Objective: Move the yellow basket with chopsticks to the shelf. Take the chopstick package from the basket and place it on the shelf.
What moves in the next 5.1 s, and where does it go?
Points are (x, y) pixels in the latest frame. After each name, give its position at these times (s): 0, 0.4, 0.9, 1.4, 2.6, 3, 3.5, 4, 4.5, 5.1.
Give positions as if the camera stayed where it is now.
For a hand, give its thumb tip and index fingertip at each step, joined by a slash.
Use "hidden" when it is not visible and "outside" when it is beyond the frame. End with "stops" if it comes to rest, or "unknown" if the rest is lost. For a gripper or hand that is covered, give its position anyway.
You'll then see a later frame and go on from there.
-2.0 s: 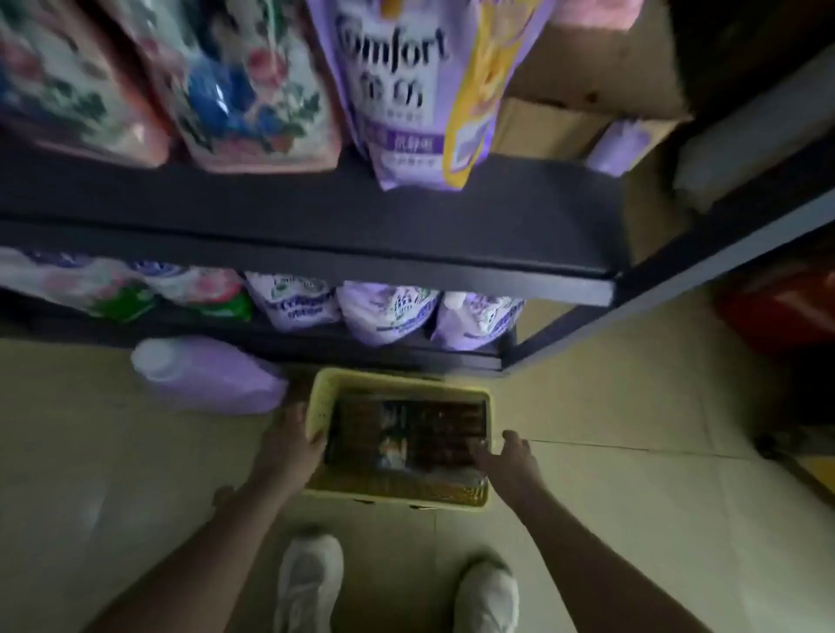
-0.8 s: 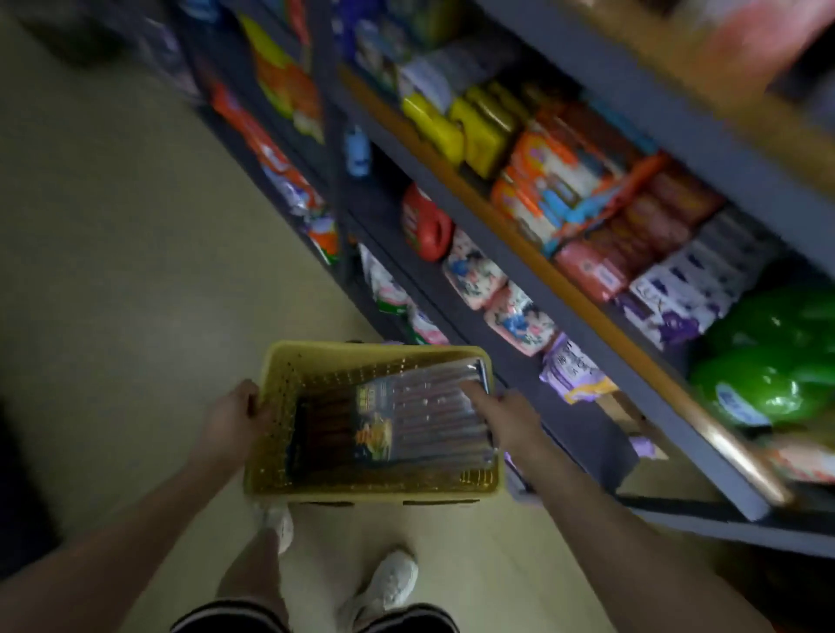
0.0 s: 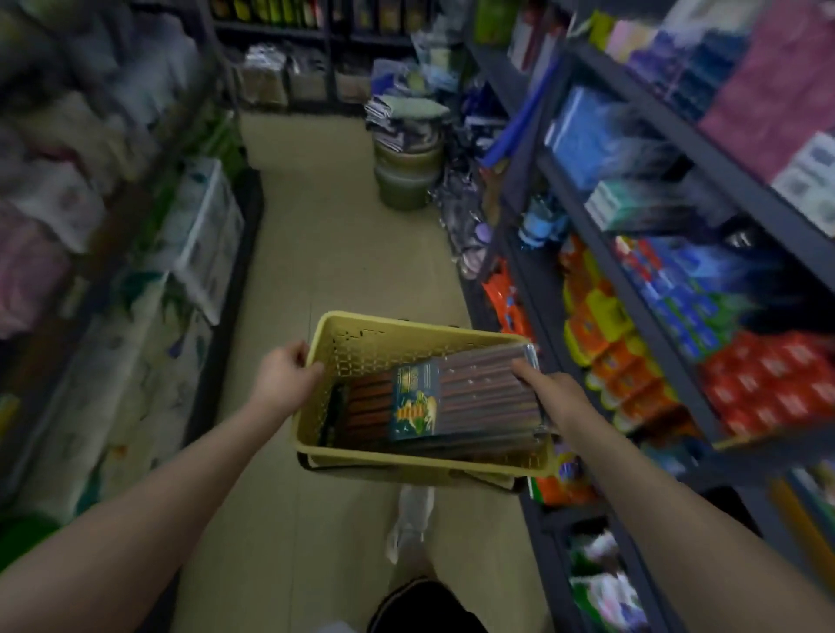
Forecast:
yellow plastic basket: (425, 398) (394, 198) (367, 90) (391, 45) (425, 72) (426, 64) (425, 71) (428, 67) (428, 54) (428, 54)
teal pack of brown chopsticks: (433, 399) (402, 201) (372, 90) (394, 45) (425, 64) (425, 56) (424, 60) (428, 73) (436, 38) (408, 34)
left hand: (325, 362)/(324, 364) (323, 192)/(319, 194) (317, 81)/(314, 82) (353, 38)/(353, 38) (400, 59)/(398, 61) (406, 48)/(406, 52) (410, 52)/(414, 56) (410, 51)/(413, 55) (426, 43)/(424, 50) (406, 39)/(406, 38)
right hand: (507, 354)/(514, 382) (444, 158)/(453, 191) (407, 69)/(411, 92) (421, 28)/(424, 46) (450, 63)/(452, 79) (451, 58)/(445, 73) (443, 74)/(435, 79) (430, 76)/(449, 84) (443, 46)/(449, 50) (433, 78)/(441, 76)

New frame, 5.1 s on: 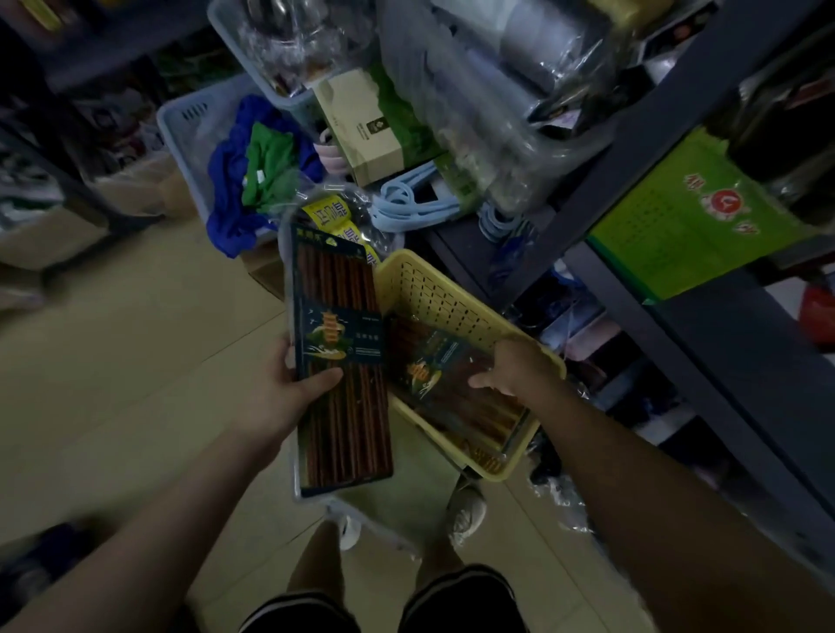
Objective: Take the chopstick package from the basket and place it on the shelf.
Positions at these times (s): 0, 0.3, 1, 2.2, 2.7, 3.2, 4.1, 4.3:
teal pack of brown chopsticks: (339, 355) (371, 350) hidden hidden hidden hidden hidden hidden
teal pack of dark brown chopsticks: (446, 381) (457, 395) hidden hidden hidden hidden hidden hidden
teal pack of reddish chopsticks: hidden hidden hidden hidden hidden (473, 437) (441, 377) (459, 337)
left hand: (340, 367)/(318, 326) (367, 385)/(365, 320) unknown

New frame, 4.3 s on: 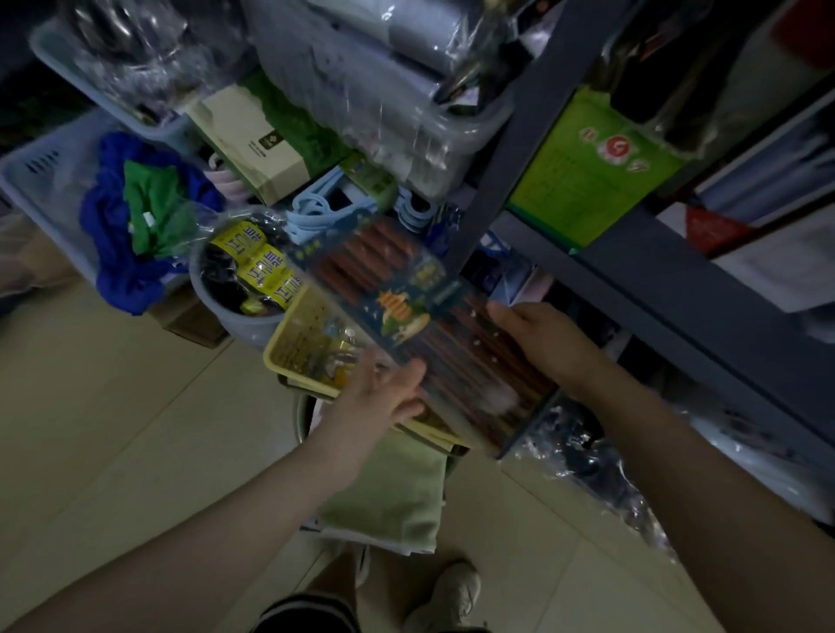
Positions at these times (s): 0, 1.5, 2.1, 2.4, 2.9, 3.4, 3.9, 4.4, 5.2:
teal pack of reddish chopsticks: (424, 326) (308, 339) (370, 312) (440, 398) outside hidden hidden hidden hidden
bunch of wrapped spoons with blue tags: (337, 355) (401, 379) (522, 324) (801, 299) hidden outside outside stops
left hand: (431, 362)/(398, 351) (302, 354)/(286, 337) (333, 357)/(325, 319) (404, 385)/(390, 359) (731, 573)/(741, 570) unknown
right hand: (485, 303)/(507, 351) (420, 388)/(421, 373) (524, 373)/(520, 363) (789, 406)/(807, 383) outside outside unknown

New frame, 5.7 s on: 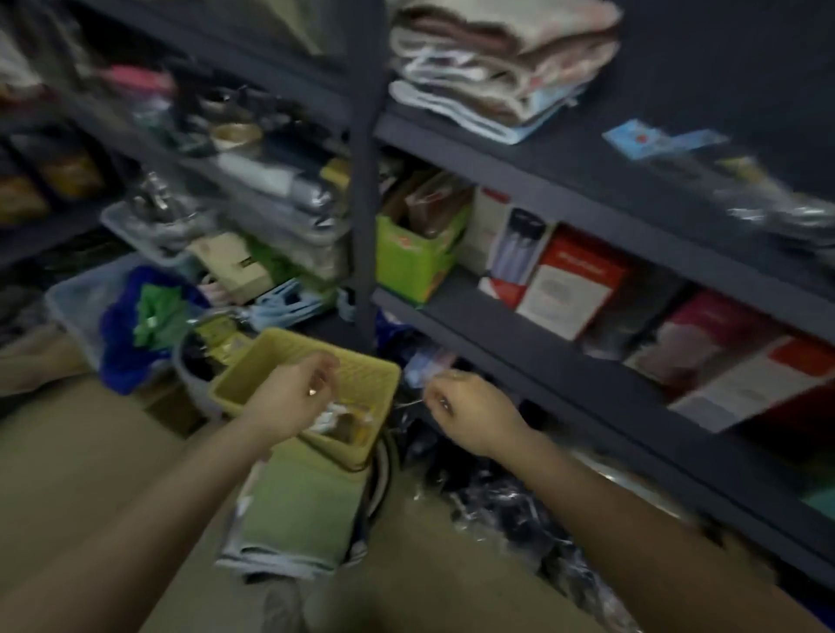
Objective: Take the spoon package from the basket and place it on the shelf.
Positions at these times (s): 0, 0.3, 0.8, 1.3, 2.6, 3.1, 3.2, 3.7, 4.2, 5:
bunch of yellow-carded spoon packs: (346, 418) (346, 418) (346, 418) (343, 403) (339, 398) (331, 380) (327, 358) (382, 301) (551, 172) (683, 134)
bunch of yellow and white spoon packs: (326, 420) (326, 420) (326, 420) (326, 420) (333, 430) (318, 426) (312, 412) (270, 331) (373, 160) (661, 114)
left hand: (334, 381)/(341, 363) (216, 382)/(227, 367) (234, 379)/(247, 375) (275, 382)/(282, 379) (303, 436)/(313, 400) (290, 429)/(296, 422) (282, 411)/(286, 408) (230, 348)/(210, 352) (350, 222)/(354, 210) (638, 157)/(644, 151)
right hand: (431, 393)/(434, 405) (313, 406)/(316, 399) (296, 451)/(319, 411) (347, 400)/(350, 387) (361, 406)/(357, 390) (359, 390)/(356, 372) (354, 376)/(351, 357) (367, 339)/(375, 326) (524, 222)/(547, 184) (803, 152)/(775, 168)

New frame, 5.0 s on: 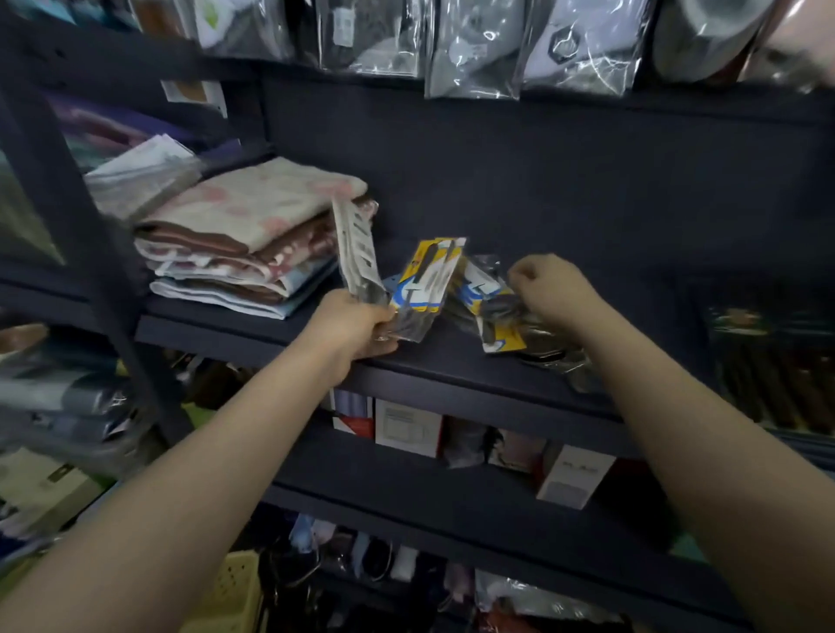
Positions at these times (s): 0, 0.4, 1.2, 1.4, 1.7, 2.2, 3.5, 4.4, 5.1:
bunch of yellow and white spoon packs: (398, 274) (429, 275) (387, 259) (387, 259) (387, 259) (387, 259) (387, 259) (387, 259) (407, 272)
single spoon on yellow card: outside outside outside outside outside outside (305, 358) (399, 275) (378, 291)
left hand: (393, 311)/(397, 304) (438, 276)/(403, 271) (307, 354)/(325, 339) (204, 456)/(223, 433) (77, 581)/(101, 563) outside (315, 404)/(318, 388) (396, 259)/(381, 254) (396, 334)/(408, 292)
right hand: (519, 276)/(511, 287) (517, 387)/(519, 289) (413, 269)/(407, 274) (237, 451)/(241, 459) (182, 619)/(189, 621) outside (356, 342)/(364, 331) (429, 268)/(421, 254) (435, 261)/(431, 265)

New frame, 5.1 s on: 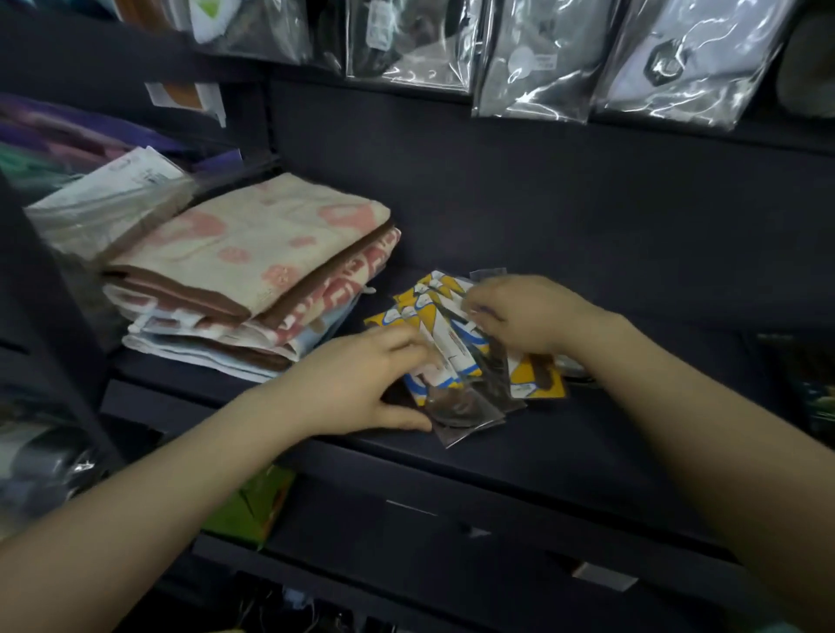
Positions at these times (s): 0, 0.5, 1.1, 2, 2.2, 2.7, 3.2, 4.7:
bunch of yellow-carded spoon packs: (519, 359) (553, 356) (571, 327) stops
bunch of yellow and white spoon packs: (446, 333) (495, 330) (566, 357) stops
single spoon on yellow card: (415, 365) (440, 370) (436, 328) (416, 283) (407, 296) (414, 294) stops
single spoon on yellow card: hidden hidden hidden (464, 310) (467, 307) (446, 307) (440, 312) hidden
single spoon on yellow card: hidden hidden (505, 365) (505, 365) (505, 365) (505, 365) (505, 365) (481, 260)
left hand: (438, 423)/(446, 357) (460, 405)/(435, 336) (434, 365)/(406, 337) (393, 288)/(408, 285) (387, 307)/(399, 318) (455, 343)/(420, 319) (437, 360)/(433, 314) (486, 320)/(478, 274)
right hand: (475, 312)/(466, 312) (485, 329)/(475, 297) (474, 312)/(481, 304) (512, 259)/(502, 252) (507, 247)/(501, 245) (460, 252)/(448, 242) (468, 261)/(458, 247) (500, 182)/(504, 169)

